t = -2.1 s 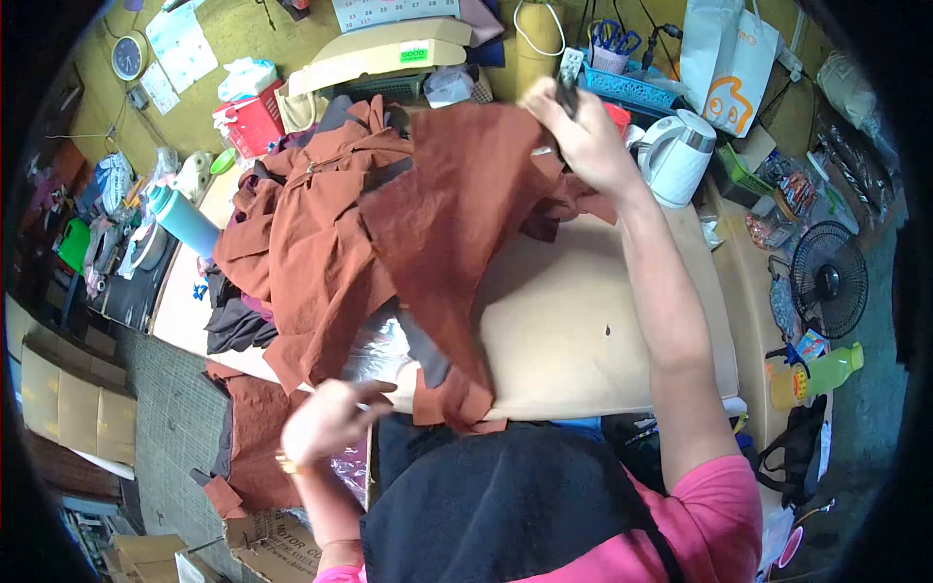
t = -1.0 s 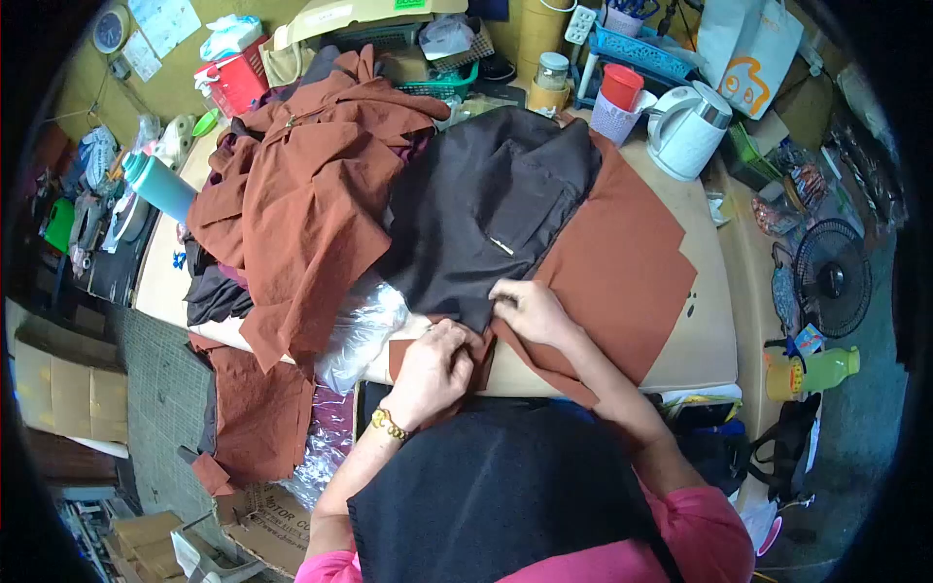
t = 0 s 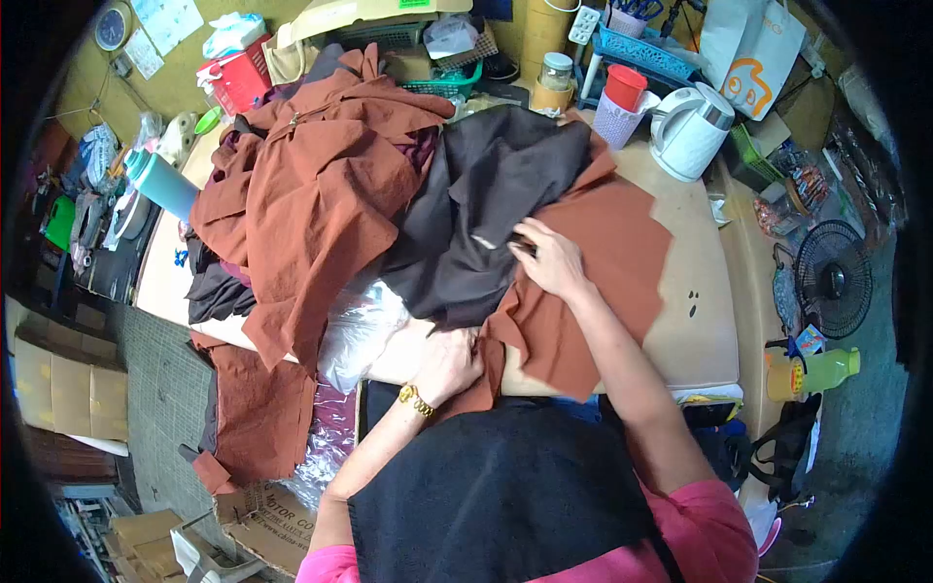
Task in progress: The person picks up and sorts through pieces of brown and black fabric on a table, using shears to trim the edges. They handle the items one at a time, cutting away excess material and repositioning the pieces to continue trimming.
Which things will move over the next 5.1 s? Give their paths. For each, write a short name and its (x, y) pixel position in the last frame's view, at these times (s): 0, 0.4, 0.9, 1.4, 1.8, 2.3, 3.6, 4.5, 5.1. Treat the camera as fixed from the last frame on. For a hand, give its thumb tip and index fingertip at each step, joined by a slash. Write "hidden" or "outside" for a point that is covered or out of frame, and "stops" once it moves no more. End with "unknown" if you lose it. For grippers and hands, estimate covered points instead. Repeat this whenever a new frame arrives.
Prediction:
brown fabric piece with black lining: (525, 255) (521, 248) (522, 251) (524, 252) (525, 255) (502, 261) (520, 259) (525, 263) (528, 259)
small black thread snips: (523, 245) (495, 301) (525, 284) (527, 285) (525, 291) hidden (550, 339) (546, 307) (540, 340)
left hand: (478, 339)/(470, 338) (480, 347)/(475, 346) (473, 311)/(466, 311) (491, 310)/(483, 310) (476, 302)/(474, 298) (497, 344)/(496, 336) (516, 355)/(525, 320) stops
right hand: (515, 244)/(521, 226) (484, 307)/(478, 289) (499, 284)/(492, 279) (499, 290)/(491, 282) (498, 294)/(495, 295) (475, 239)/(477, 235) (539, 347)/(555, 306) (522, 317)/(526, 311) (548, 344)/(548, 330)

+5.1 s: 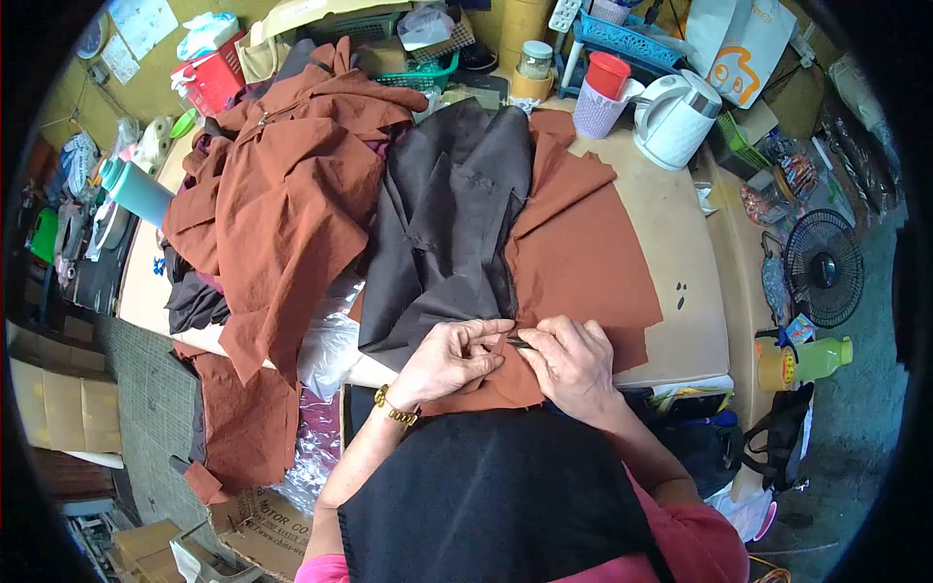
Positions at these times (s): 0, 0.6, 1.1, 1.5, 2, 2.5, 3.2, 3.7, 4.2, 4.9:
brown fabric piece with black lining: (506, 258) (505, 264) (500, 274) (509, 271) (474, 307) (470, 316) (474, 325) (463, 331) (463, 353) (450, 338)
small black thread snips: (520, 343) (515, 342) (593, 303) (585, 179) (601, 265) (548, 293) (619, 148) (553, 219) (575, 206) (549, 214)
left hand: (502, 355)/(509, 323) (503, 361)/(510, 325) (481, 409)/(495, 387) (527, 295)/(527, 248) (513, 265)/(519, 220) (507, 266)/(530, 214) (506, 306)/(497, 299) (484, 314)/(494, 285) (433, 353)/(457, 300) (487, 319)/(489, 277)
right hand: (529, 346)/(528, 333) (527, 346)/(526, 337) (560, 292)/(567, 275) (569, 166)/(596, 165) (588, 279)/(580, 286) (529, 291)/(529, 270) (581, 124)/(572, 156) (510, 251)/(511, 238) (516, 221)/(508, 206) (521, 200)/(524, 202)

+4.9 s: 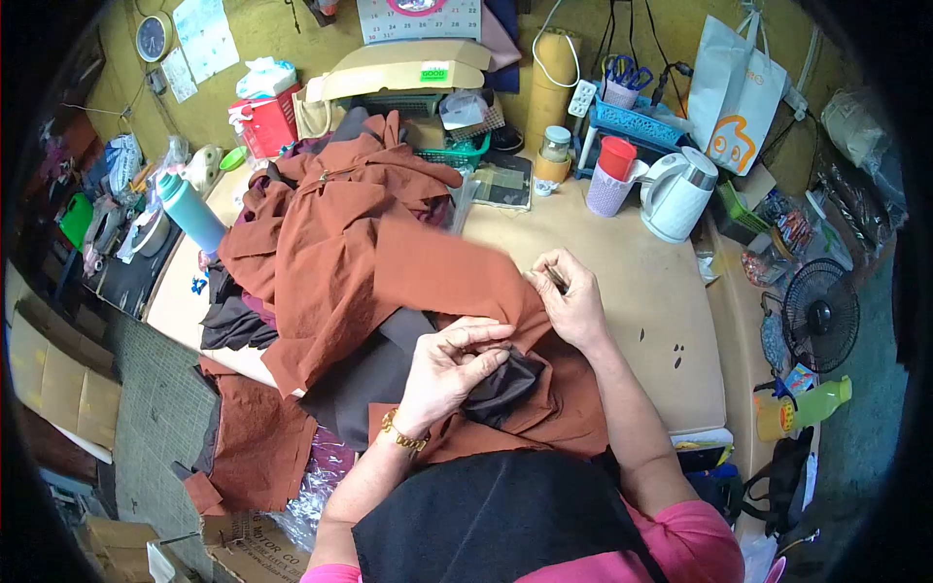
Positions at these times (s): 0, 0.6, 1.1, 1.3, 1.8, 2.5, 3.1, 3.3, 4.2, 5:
brown fabric piece with black lining: (474, 372) (464, 376) (471, 380) (472, 378) (465, 380) (443, 385) (445, 381) (447, 381) (449, 384) (444, 327)
small black thread snips: (557, 280) (553, 321) (540, 312) (544, 313) (549, 329) (502, 334) (497, 332) (492, 345) (496, 347) hidden
left hand: (504, 356)/(508, 325) (497, 344)/(498, 302) (465, 329)/(454, 319) (479, 336)/(463, 331) (478, 341)/(480, 319) (484, 356)/(488, 321) (490, 356)/(494, 320) (491, 356)/(495, 320) (493, 361)/(499, 322) (433, 208)/(415, 144)
right hand: (536, 268)/(538, 270) (508, 327)/(514, 287) (503, 311)/(506, 313) (509, 308)/(518, 315) (511, 321)/(518, 315) (518, 339)/(496, 320) (517, 333)/(505, 315) (514, 344)/(500, 327) (520, 346)/(503, 334) (529, 373)/(526, 363)

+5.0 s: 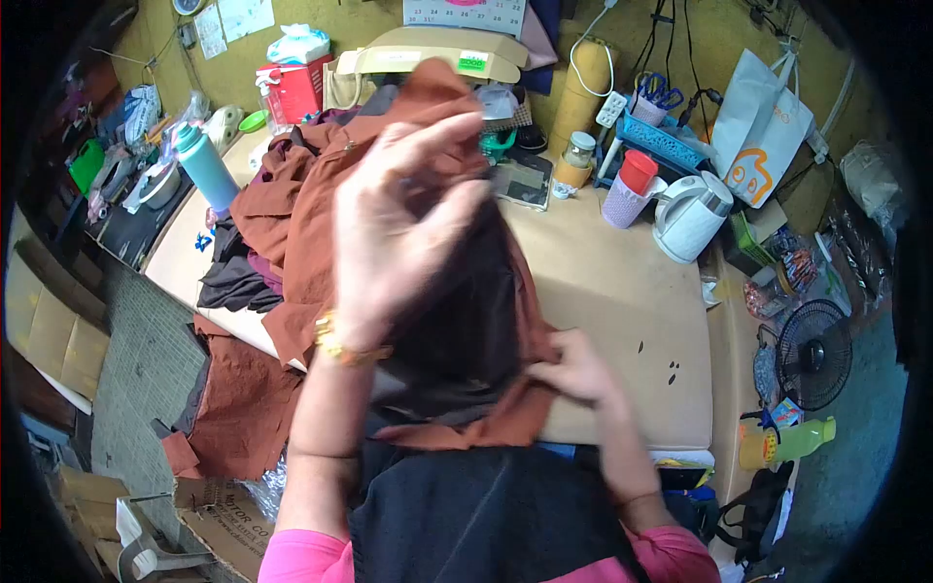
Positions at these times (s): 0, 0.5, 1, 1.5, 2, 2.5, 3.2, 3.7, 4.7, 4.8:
brown fabric piece with black lining: (466, 306) (534, 265) (515, 283) (462, 283) (488, 289) (460, 289) (463, 293) (463, 297) (471, 295) (470, 298)
small black thread snips: hidden hidden (621, 320) (520, 317) (566, 373) (461, 373) (503, 337) (495, 345) (523, 379) (515, 378)
left hand: (479, 184)/(471, 119) (416, 336)/(421, 304) (537, 343)/(534, 343) (339, 279)/(352, 263) (470, 401)/(460, 398) (425, 354)/(417, 349) (468, 356)/(470, 352) (466, 382)/(448, 384) (480, 392)/(477, 370) (480, 395)/(477, 373)
right hand: (532, 368)/(530, 358) (581, 135)/(584, 115) (606, 318)/(601, 318) (514, 319)/(519, 311) (545, 372)/(549, 370) (460, 381)/(458, 363) (482, 333)/(487, 345) (479, 330)/(484, 340) (500, 377)/(512, 363) (492, 372)/(505, 364)

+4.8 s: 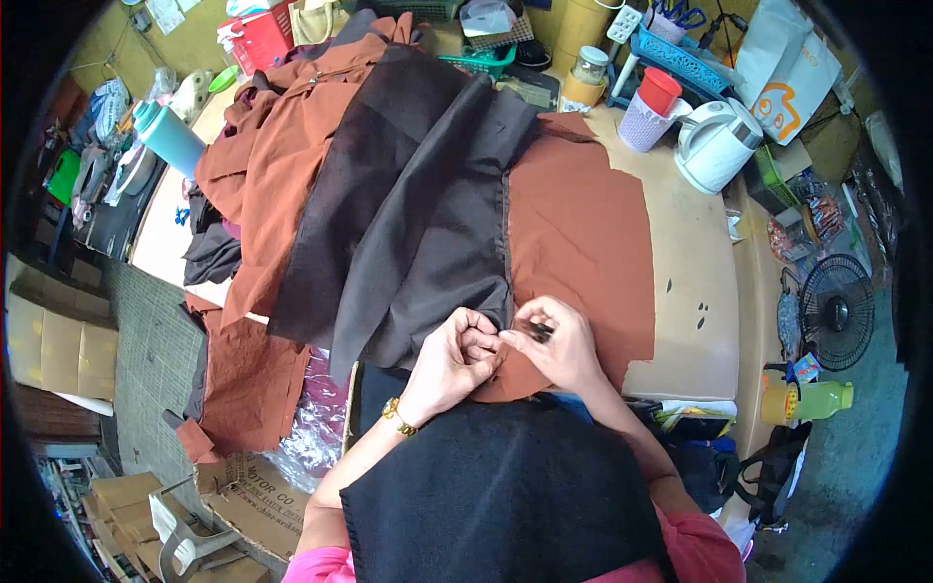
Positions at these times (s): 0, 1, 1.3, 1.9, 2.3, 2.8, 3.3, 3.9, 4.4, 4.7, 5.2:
small black thread snips: (536, 331) (545, 322) (544, 328) (519, 347) (523, 347) (555, 351) (517, 375) (525, 381) (542, 343) (532, 345) (535, 347)
left hand: (497, 354)/(491, 328) (484, 341)/(489, 339) (497, 352)/(502, 332) (500, 357)/(508, 330) (507, 361)/(514, 334) (516, 363)/(515, 326) (513, 365)/(507, 326) (510, 342)/(518, 329) (513, 348)/(516, 330) (514, 350)/(519, 328) (521, 349)/(526, 326)
right hand: (510, 326)/(524, 314) (524, 312)/(532, 309) (536, 331)/(542, 310) (532, 350)/(533, 339) (531, 350)/(533, 344) (540, 343)/(546, 329) (517, 358)/(512, 337) (527, 360)/(518, 346) (540, 347)/(548, 329) (542, 353)/(543, 339) (542, 352)/(543, 339)

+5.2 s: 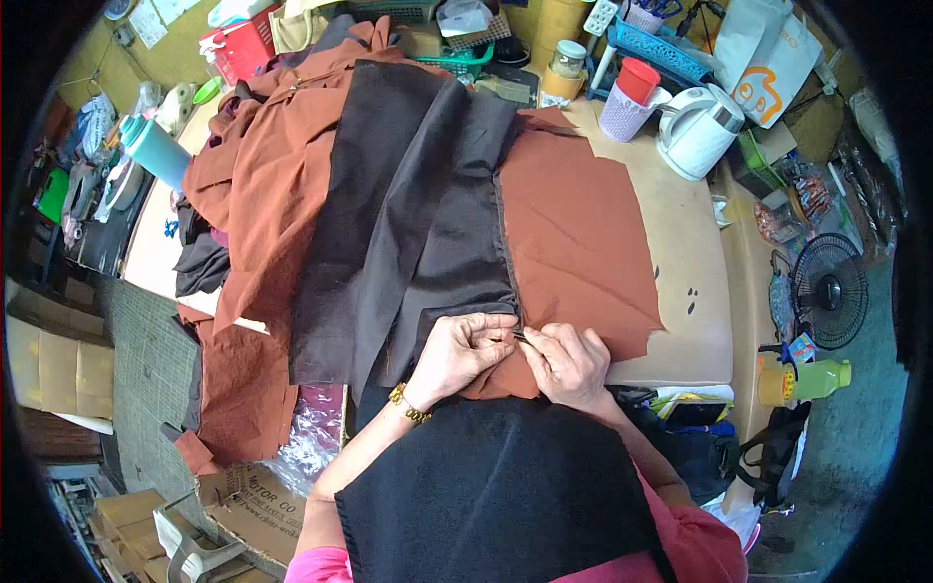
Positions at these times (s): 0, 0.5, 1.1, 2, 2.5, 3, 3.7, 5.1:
brown fabric piece with black lining: (475, 240) (478, 244) (479, 257) (463, 272) (477, 275) (471, 278) (488, 297) (434, 331)
small black thread snips: (522, 338) (522, 340) (538, 287) (559, 203) (636, 182) (688, 152) (712, 152) (543, 265)
left hand: (509, 341)/(513, 318) (511, 347)/(512, 324) (513, 274)/(497, 224) (487, 234)/(477, 224) (490, 271)/(456, 292) (506, 249)/(500, 229) (482, 261)/(461, 247) (481, 299)/(436, 221)
right hand: (529, 342)/(530, 329) (531, 343)/(531, 339) (555, 198)/(548, 184) (529, 208)/(525, 185) (583, 151)/(592, 143) (606, 151)/(609, 117) (650, 127)/(637, 104) (480, 283)/(499, 271)

